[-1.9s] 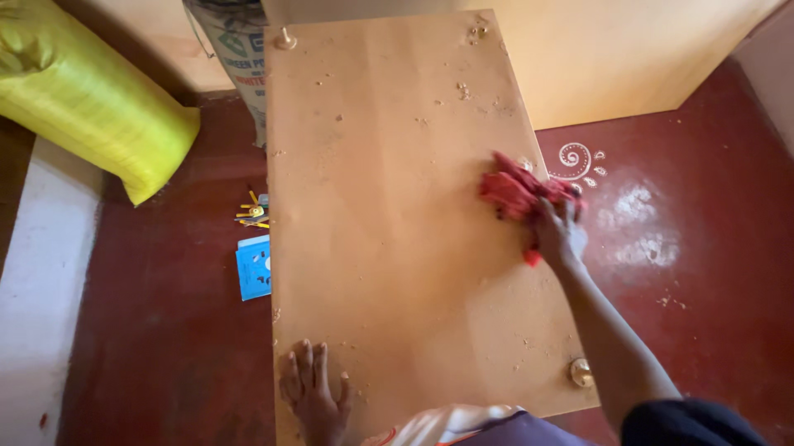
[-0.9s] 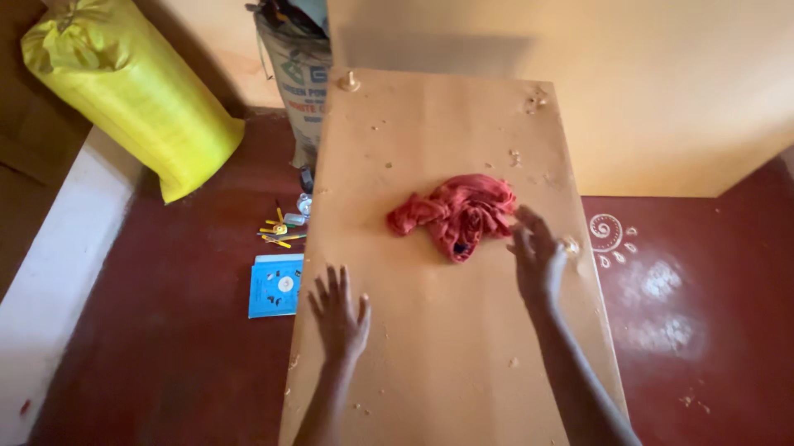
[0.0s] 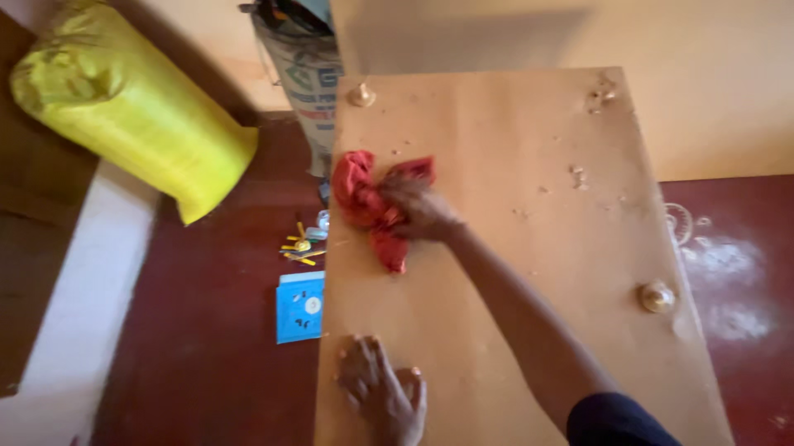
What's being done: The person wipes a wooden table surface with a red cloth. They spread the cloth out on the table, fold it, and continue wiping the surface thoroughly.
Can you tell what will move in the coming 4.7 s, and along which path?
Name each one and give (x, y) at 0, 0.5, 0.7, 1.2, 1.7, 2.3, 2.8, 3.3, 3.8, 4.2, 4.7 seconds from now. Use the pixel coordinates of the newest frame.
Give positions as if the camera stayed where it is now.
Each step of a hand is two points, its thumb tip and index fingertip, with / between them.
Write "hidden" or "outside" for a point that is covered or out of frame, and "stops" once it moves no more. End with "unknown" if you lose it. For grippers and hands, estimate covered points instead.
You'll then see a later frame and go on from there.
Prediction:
red cloth: (377, 202) (624, 180) (600, 146) (367, 180) outside outside outside outside outside outside outside
left hand: (417, 372)/(370, 340) (413, 355)/(370, 325) (412, 348)/(370, 316) (401, 323)/(362, 292) (398, 378)/(356, 348) outside outside outside outside outside outside
right hand: (393, 227)/(386, 184) (638, 207)/(662, 204) (583, 163)/(612, 161) (359, 264)/(353, 230) outside outside outside outside outside (755, 396)/(728, 382) (701, 434)/(684, 419)

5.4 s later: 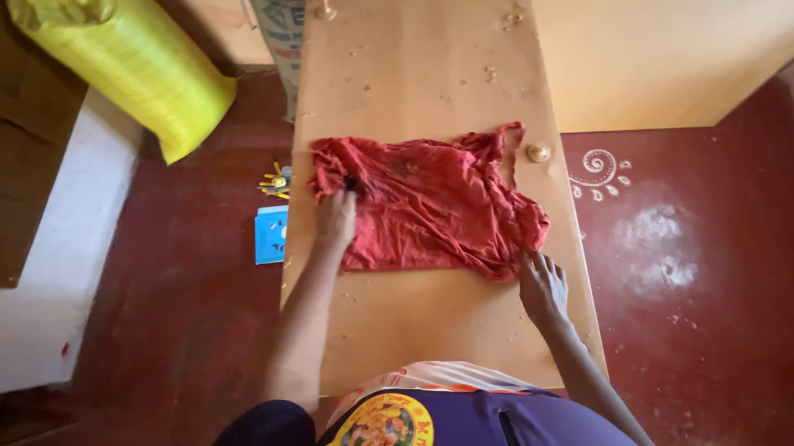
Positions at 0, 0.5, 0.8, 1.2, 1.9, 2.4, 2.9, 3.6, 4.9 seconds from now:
red cloth: (431, 204) (441, 242) (430, 247) (422, 198) (424, 172) (426, 91) (427, 39) (421, 94) (425, 299)
left hand: (351, 201)/(351, 194) (323, 349)/(320, 341) (317, 330)/(315, 328) (359, 183)/(330, 152) (400, 159)/(392, 128) (399, 71)/(389, 37) (404, 13)/outside (380, 100)/(361, 63) (365, 331)/(350, 293)
right hand: (523, 273)/(519, 256) (563, 325)/(562, 318) (559, 303)/(553, 294) (503, 196)/(515, 174) (456, 163)/(485, 148) (454, 66)/(490, 57) (462, 14)/(501, 10) (467, 106)/(492, 76) (480, 320)/(509, 278)

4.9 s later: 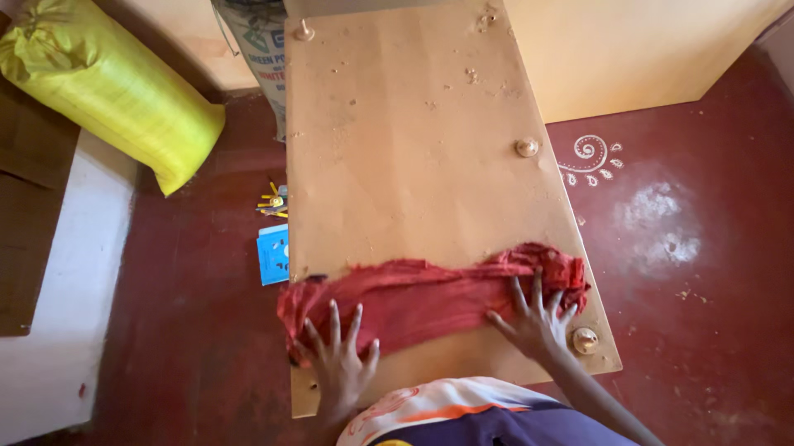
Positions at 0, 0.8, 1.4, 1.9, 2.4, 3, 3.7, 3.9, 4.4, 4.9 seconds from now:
red cloth: (432, 304) (436, 326) (428, 262) (416, 178) (412, 128) (409, 133) (423, 225) (431, 261) (433, 283) (419, 264)
left hand: (376, 341)/(357, 305) (383, 346)/(352, 313) (371, 256)/(349, 224) (360, 166)/(341, 137) (359, 115)/(347, 86) (360, 147)/(326, 117) (347, 261)/(333, 237) (350, 312)/(339, 285) (377, 321)/(351, 290) (348, 200)/(330, 166)
right hand: (489, 318)/(513, 274) (491, 334)/(520, 294) (469, 235)/(505, 212) (450, 150)/(481, 128) (443, 96)/(475, 81) (455, 137)/(474, 103) (498, 261)/(506, 224) (513, 308)/(522, 271) (500, 304)/(506, 270) (492, 210)/(515, 180)

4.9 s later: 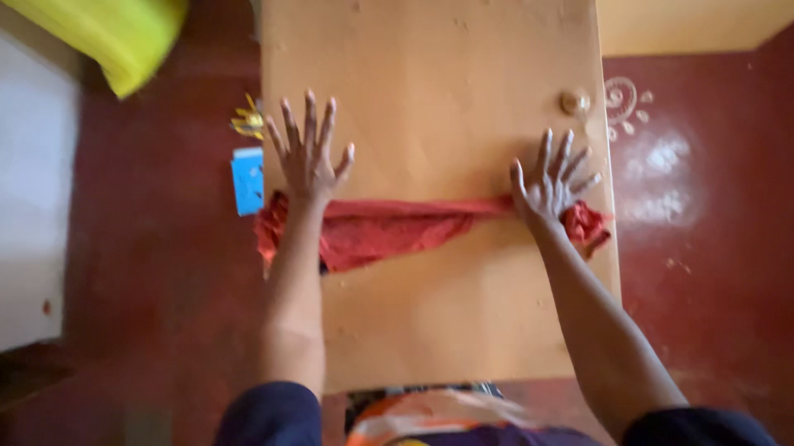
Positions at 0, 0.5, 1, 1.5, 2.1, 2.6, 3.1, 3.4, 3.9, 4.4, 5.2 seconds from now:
red cloth: (422, 225) (436, 289) (434, 221) (450, 229) (443, 174) (449, 159) (718, 56) (444, 151) (432, 145) (502, 168) (440, 268)
left hand: (346, 144)/(326, 98) (363, 307)/(340, 267) (362, 171)/(339, 126) (331, 231)/(320, 217) (422, 255)/(407, 225) (391, 234)/(359, 173) (395, 241)/(363, 179) (396, 242)/(364, 180) (395, 237)/(364, 176) (392, 242)/(359, 181) (362, 241)/(355, 183)
right hand: (515, 171)/(549, 138) (506, 291)/(520, 253) (500, 229)/(528, 190) (573, 240)/(574, 229) (479, 243)/(500, 216) (445, 201)/(469, 187) (676, 65)/(684, 60) (486, 168)/(482, 159) (377, 155)/(367, 121) (497, 149)/(498, 121) (423, 264)/(399, 248)

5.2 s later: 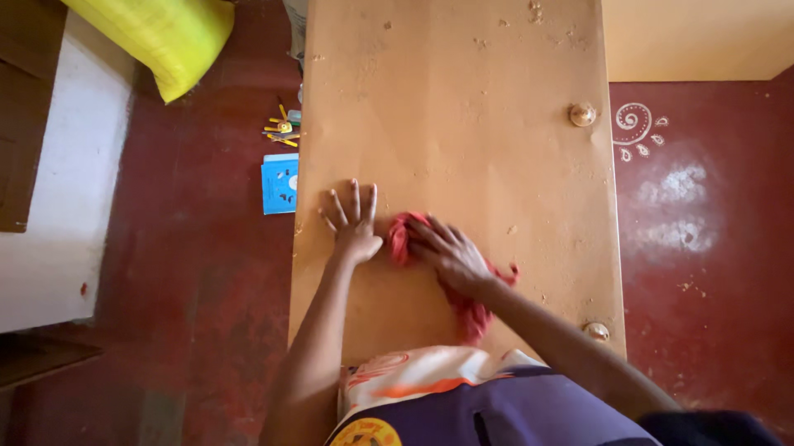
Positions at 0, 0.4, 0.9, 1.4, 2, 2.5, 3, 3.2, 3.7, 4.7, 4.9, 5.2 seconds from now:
red cloth: (447, 266) (529, 173) (578, 295) (587, 322) (597, 302) (513, 296) (379, 300) (422, 296) (439, 277) (374, 67) (383, 82) (416, 208)
left hand: (374, 240)/(372, 185) (395, 236)/(372, 186) (392, 224)/(370, 177) (391, 220)/(365, 172) (389, 221)/(367, 180) (332, 305)/(315, 273) (332, 289)/(311, 261) (333, 290)/(307, 263) (330, 290)/(301, 266) (323, 285)/(296, 267) (322, 288)/(295, 270) (319, 290)/(286, 269)
right hand: (430, 262)/(409, 245) (536, 172)/(531, 143) (617, 292)/(622, 284) (589, 347)/(606, 328) (610, 296)/(624, 278) (494, 338)/(506, 298) (362, 354)/(342, 335) (450, 342)/(426, 319) (450, 345)/(433, 292) (386, 101)/(359, 79) (381, 112)/(358, 93) (413, 237)/(395, 220)

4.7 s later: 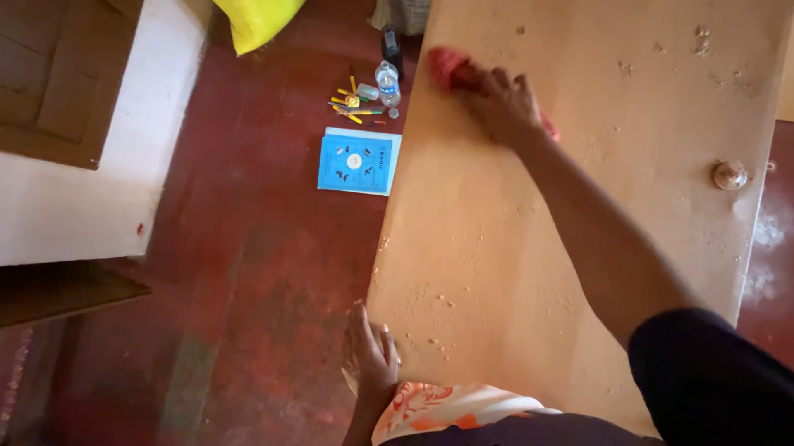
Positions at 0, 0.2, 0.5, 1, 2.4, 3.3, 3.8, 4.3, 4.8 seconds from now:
red cloth: (478, 84) (487, 104) (503, 265) (667, 277) (637, 323) (693, 338) outside (598, 235) (653, 293)
left hand: (384, 326)/(359, 303) (382, 328)/(356, 304) (379, 330)/(348, 302) (396, 260)/(362, 231) (397, 267)/(363, 239) stops
right hand: (484, 126)/(459, 96) (477, 140)/(456, 114) (494, 297)/(477, 275) (644, 318)/(649, 283) (601, 341)/(603, 311) (670, 346)/(680, 323) outside (647, 321)/(652, 302) (781, 311)/(745, 292)

